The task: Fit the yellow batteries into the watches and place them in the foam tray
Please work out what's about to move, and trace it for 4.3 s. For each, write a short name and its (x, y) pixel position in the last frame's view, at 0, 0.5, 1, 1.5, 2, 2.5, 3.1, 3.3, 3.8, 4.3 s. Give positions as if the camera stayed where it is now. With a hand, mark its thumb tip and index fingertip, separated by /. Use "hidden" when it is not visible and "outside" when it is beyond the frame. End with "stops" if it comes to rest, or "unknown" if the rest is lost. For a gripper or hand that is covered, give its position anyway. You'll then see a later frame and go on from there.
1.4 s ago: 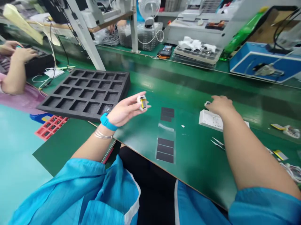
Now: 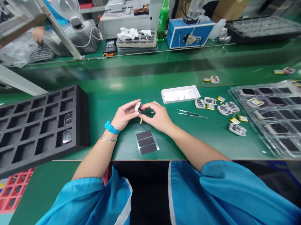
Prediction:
white smartwatch with yellow battery: (139, 108) (137, 109) (137, 109) (138, 109) (138, 108) (140, 113) (138, 110) (134, 108) (142, 117) (141, 117)
left hand: (140, 114)/(140, 100) (141, 117)/(137, 104) (142, 117)/(136, 105) (143, 117)/(136, 105) (138, 111)/(138, 101) (141, 115)/(140, 107) (139, 113)/(138, 106) (135, 110)/(133, 103) (142, 117)/(144, 109) (146, 116)/(144, 111)
right hand: (140, 114)/(141, 111) (140, 112)/(139, 114) (141, 112)/(139, 114) (142, 112)/(140, 116) (175, 93)/(170, 91) (142, 109)/(141, 110) (138, 118)/(137, 105) (140, 119)/(139, 110) (142, 109)/(140, 105) (143, 109)/(139, 106)

